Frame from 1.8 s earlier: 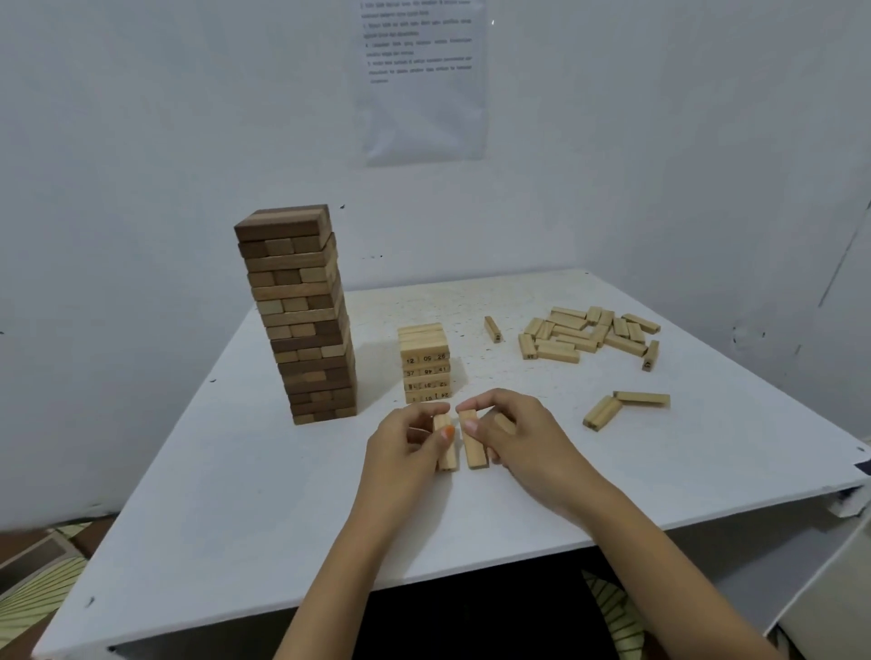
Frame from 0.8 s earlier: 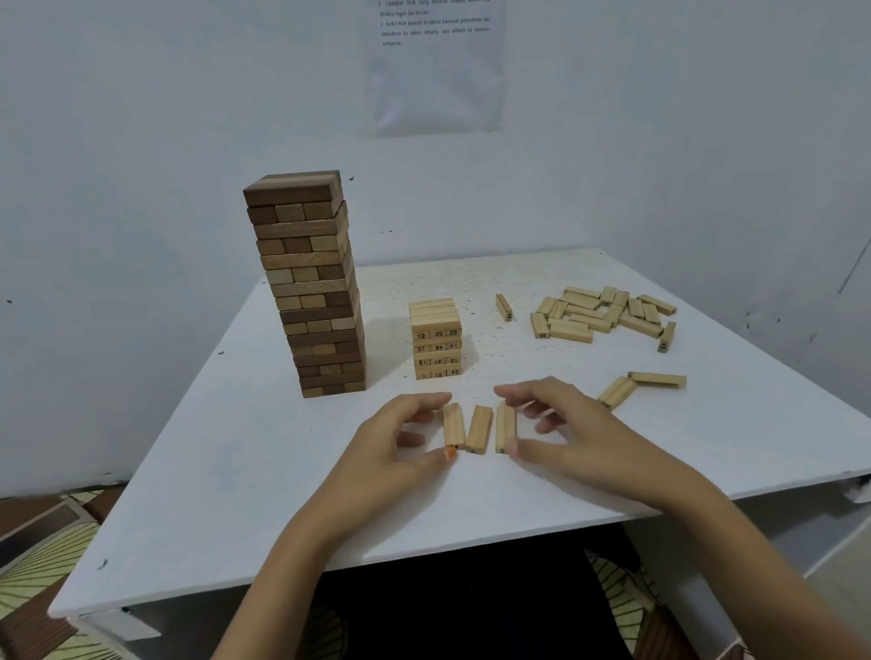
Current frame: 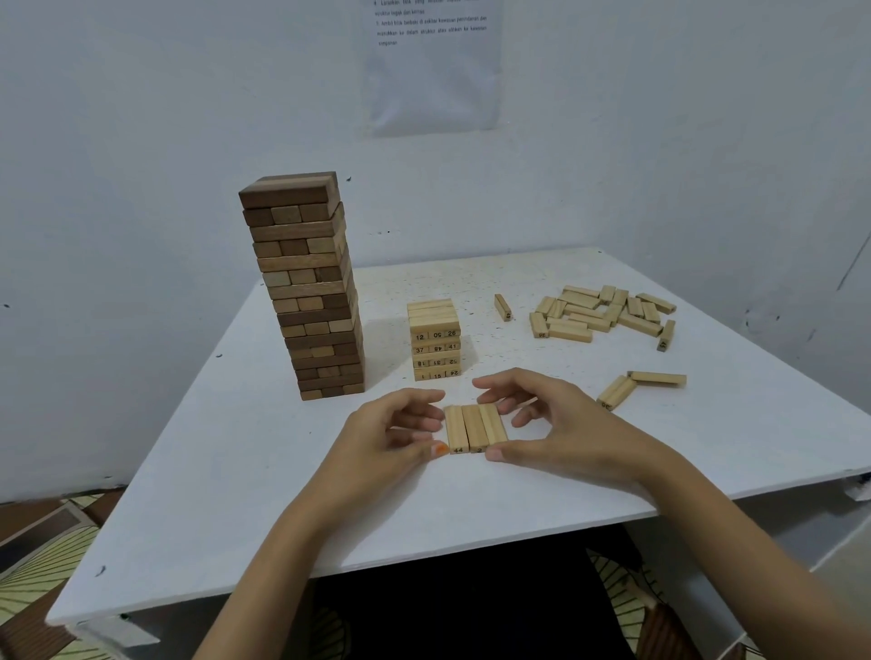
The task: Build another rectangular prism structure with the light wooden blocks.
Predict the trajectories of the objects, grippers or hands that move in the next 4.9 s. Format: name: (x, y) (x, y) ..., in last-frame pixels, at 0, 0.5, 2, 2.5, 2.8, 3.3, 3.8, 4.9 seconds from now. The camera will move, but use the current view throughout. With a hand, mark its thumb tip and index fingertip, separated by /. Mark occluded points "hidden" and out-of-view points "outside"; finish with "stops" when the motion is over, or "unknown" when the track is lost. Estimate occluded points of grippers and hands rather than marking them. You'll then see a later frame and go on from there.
light wooden block: (456, 429) (456, 427) (454, 381) (434, 282) (419, 292) (414, 293) stops
light wooden block: (475, 427) (473, 427) (474, 384) (446, 286) (434, 297) stops
light wooden block: (493, 425) (491, 424) (493, 382) (456, 286) (449, 296) (444, 299) stops
left hand: (440, 445)/(447, 395) (448, 447)/(453, 414) (475, 409)/(466, 343) (426, 308)/(424, 280) (422, 320)/(426, 290) (419, 320)/(422, 294) (412, 323)/(425, 295) (418, 326)/(428, 299)
right hand: (484, 454)/(473, 383) (482, 452)/(473, 378) (488, 415)/(479, 345) (445, 312)/(445, 262) (443, 321)/(441, 273) (439, 321)/(436, 277) (446, 325)/(433, 286) (446, 321)/(436, 297)

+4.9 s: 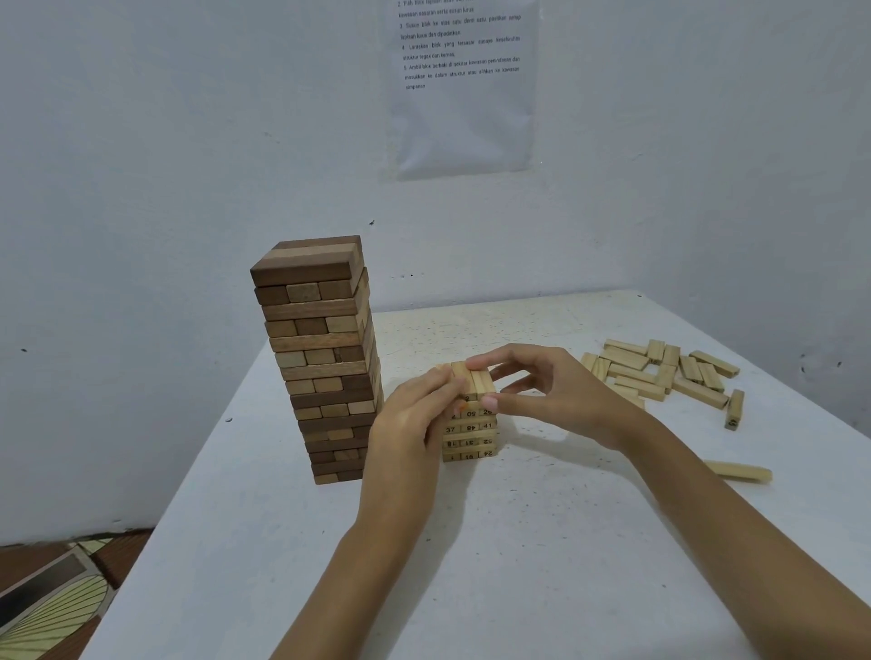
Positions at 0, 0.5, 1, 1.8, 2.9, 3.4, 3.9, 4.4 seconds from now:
left hand: (449, 404)/(459, 372) (452, 407)/(463, 376) (426, 380)/(426, 345) (433, 374)/(484, 376) (432, 379)/(479, 381) (436, 377)/(483, 383) (432, 382)/(482, 381) (437, 386)/(490, 378)
right hand: (481, 398)/(469, 368) (480, 400)/(468, 358) (527, 356)/(503, 357) (503, 366)/(476, 375) (510, 368)/(472, 371) (504, 367)/(474, 384) (506, 370)/(473, 378) (503, 368)/(467, 383)

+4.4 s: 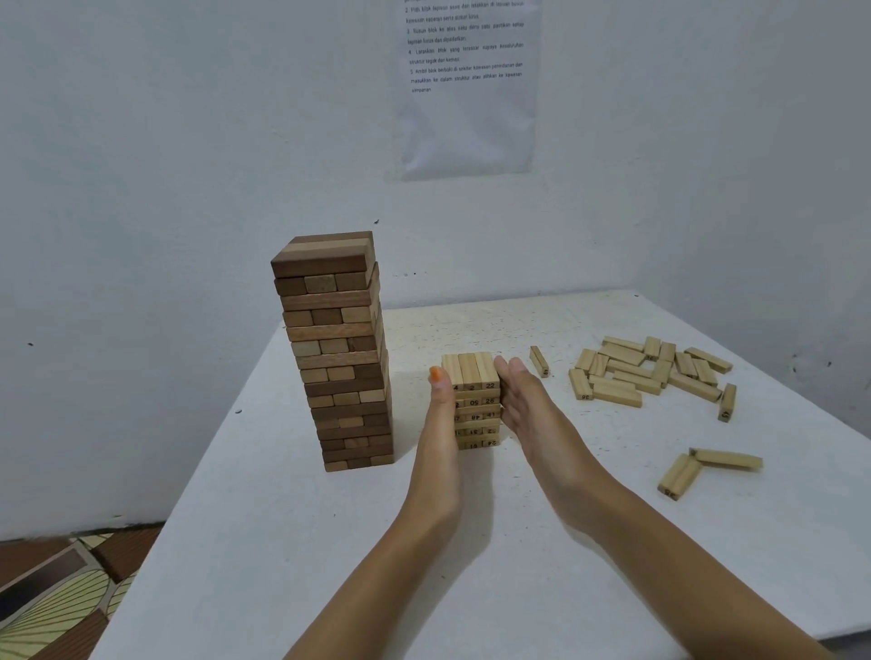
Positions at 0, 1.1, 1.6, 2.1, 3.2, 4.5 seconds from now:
light wooden block: (679, 476) (691, 463) (670, 390) (657, 401) (515, 510) (537, 541)
light wooden block: (727, 460) (723, 457) (720, 420) (716, 387) (535, 506) (534, 515)
light wooden block: (728, 401) (728, 401) (730, 407) (697, 409) (569, 463) (531, 499)
left hand: (446, 375)/(497, 368) (710, 460)/(680, 450) (678, 387)/(679, 372) (653, 384)/(661, 372) (492, 483)/(518, 458) (529, 559)/(494, 456)
right hand: (508, 359)/(474, 373) (708, 455)/(682, 428) (738, 381)/(739, 368) (695, 386)/(708, 371) (572, 451)/(543, 425) (589, 564)/(563, 459)

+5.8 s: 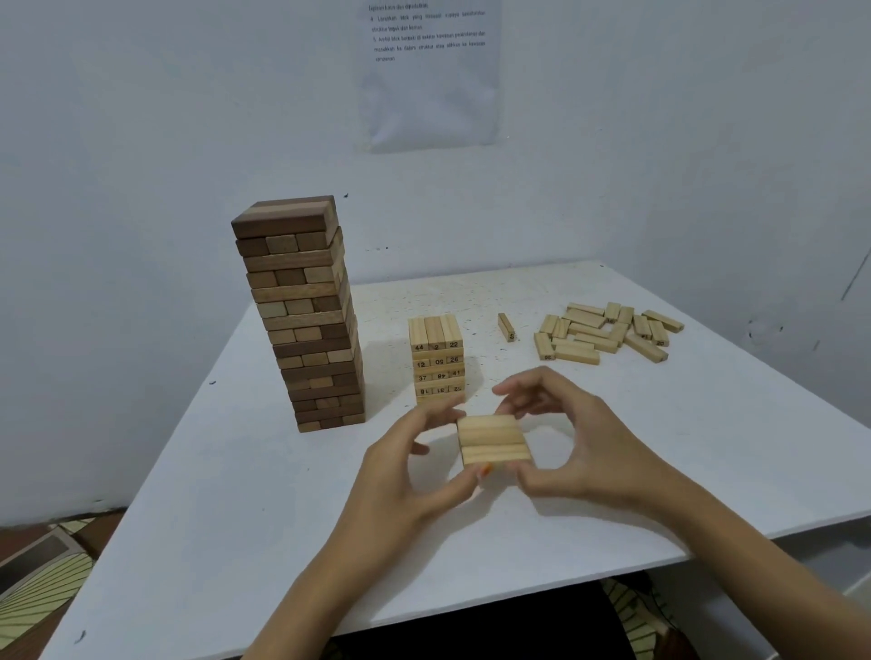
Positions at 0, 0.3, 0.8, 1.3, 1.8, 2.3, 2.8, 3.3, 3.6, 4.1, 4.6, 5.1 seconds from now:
light wooden block: (495, 453) (466, 353) (435, 323) (436, 332) stops
light wooden block: (491, 437) (464, 337) (435, 309) (434, 319) stops
light wooden block: (487, 423) (462, 326) (434, 301) (433, 311) stops
left hand: (485, 465)/(469, 397) (455, 363)/(439, 310) (386, 294)/(409, 276) (398, 305)/(438, 301) (421, 322)/(402, 291) (419, 330)/(407, 301) (416, 331)/(405, 304) (416, 329)/(402, 300) (414, 331)/(403, 304) (412, 327)/(399, 300) (491, 346)/(501, 308) (571, 324)/(588, 315)
right hand: (508, 471)/(493, 395) (474, 368)/(471, 296) (442, 334)/(439, 273) (445, 343)/(438, 291) (469, 316)/(458, 272) (450, 327)/(454, 294) (450, 328)/(451, 296) (453, 331)/(452, 297) (455, 332)/(451, 298) (454, 323)/(454, 296) (507, 289)/(485, 300) (650, 295)/(625, 283)

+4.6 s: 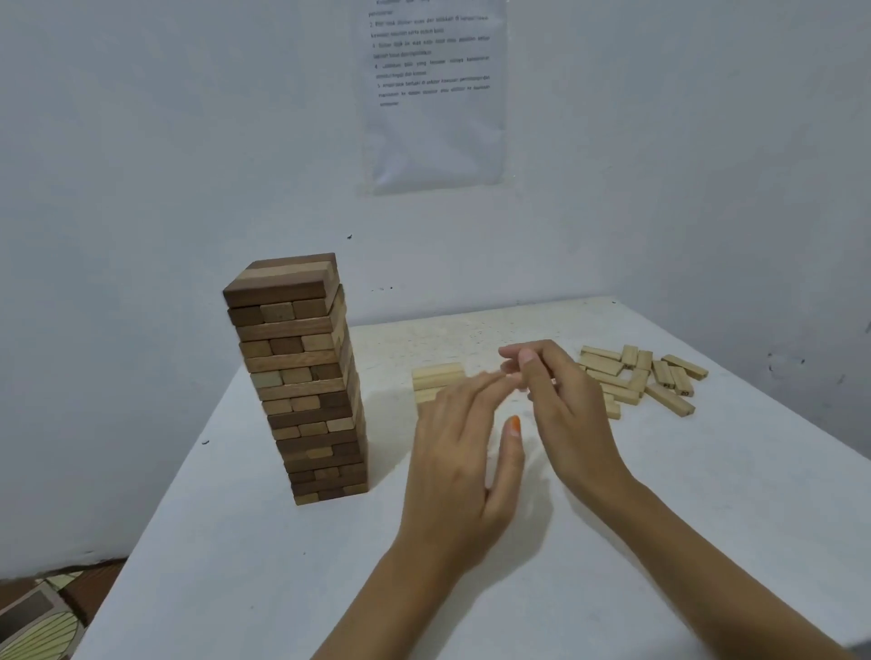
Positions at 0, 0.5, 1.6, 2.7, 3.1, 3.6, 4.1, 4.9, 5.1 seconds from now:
light wooden block: hidden hidden (615, 389) (602, 348) (540, 444) (452, 512) (463, 527) (484, 528) (483, 531)
light wooden block: hidden hidden (637, 349) (624, 347) (597, 397) (504, 510) (495, 524) (501, 521) (503, 525)
light wooden block: hidden hidden hidden (656, 349) (637, 398) (535, 497) (537, 499) (518, 508) (522, 513)
left hand: (509, 419)/(518, 375) (591, 378)/(609, 368) (626, 382)/(612, 373) (606, 343)/(608, 330) (543, 428)/(551, 406) (448, 495)/(453, 468) (453, 500)/(455, 473) (462, 517)/(472, 485) (473, 529)/(477, 487)
right hand: (523, 350)/(498, 359) (674, 344)/(646, 332) (637, 361)/(640, 354) (617, 355)/(617, 345) (586, 382)/(588, 392) (489, 482)/(491, 467) (488, 491)/(493, 455) (529, 480)/(522, 489) (552, 495)/(524, 483)

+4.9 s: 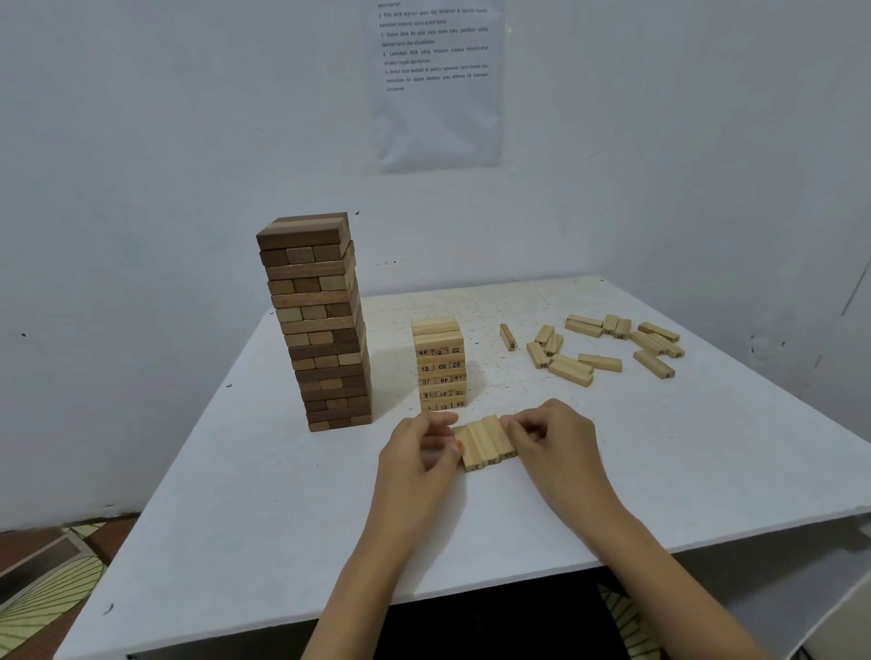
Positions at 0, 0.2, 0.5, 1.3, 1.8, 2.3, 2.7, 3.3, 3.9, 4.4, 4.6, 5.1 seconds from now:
light wooden block: (468, 448) (468, 446) (468, 446) (469, 445) (467, 445) (450, 366) (426, 309) (424, 322) stops
light wooden block: (483, 442) (484, 442) (485, 442) (486, 442) (484, 444) (469, 365) (439, 308) (437, 320) stops
light wooden block: (499, 437) (502, 438) (501, 438) (502, 440) (502, 442) (488, 366) (455, 308) (453, 320) stops
left hand: (450, 438)/(460, 413) (459, 445)/(463, 411) (483, 469)/(468, 418) (469, 467)/(465, 409) (469, 469)/(463, 409) (448, 386)/(450, 343) (421, 321)/(419, 290) (419, 336)/(420, 305) stops
right hand: (509, 413)/(503, 423) (527, 424)/(504, 414) (506, 464)/(486, 410) (509, 464)/(482, 408) (492, 469)/(478, 404) (479, 396)/(474, 328) (447, 329)/(443, 278) (446, 338)/(439, 296) (444, 335)/(433, 309) (443, 335)/(433, 305) stops

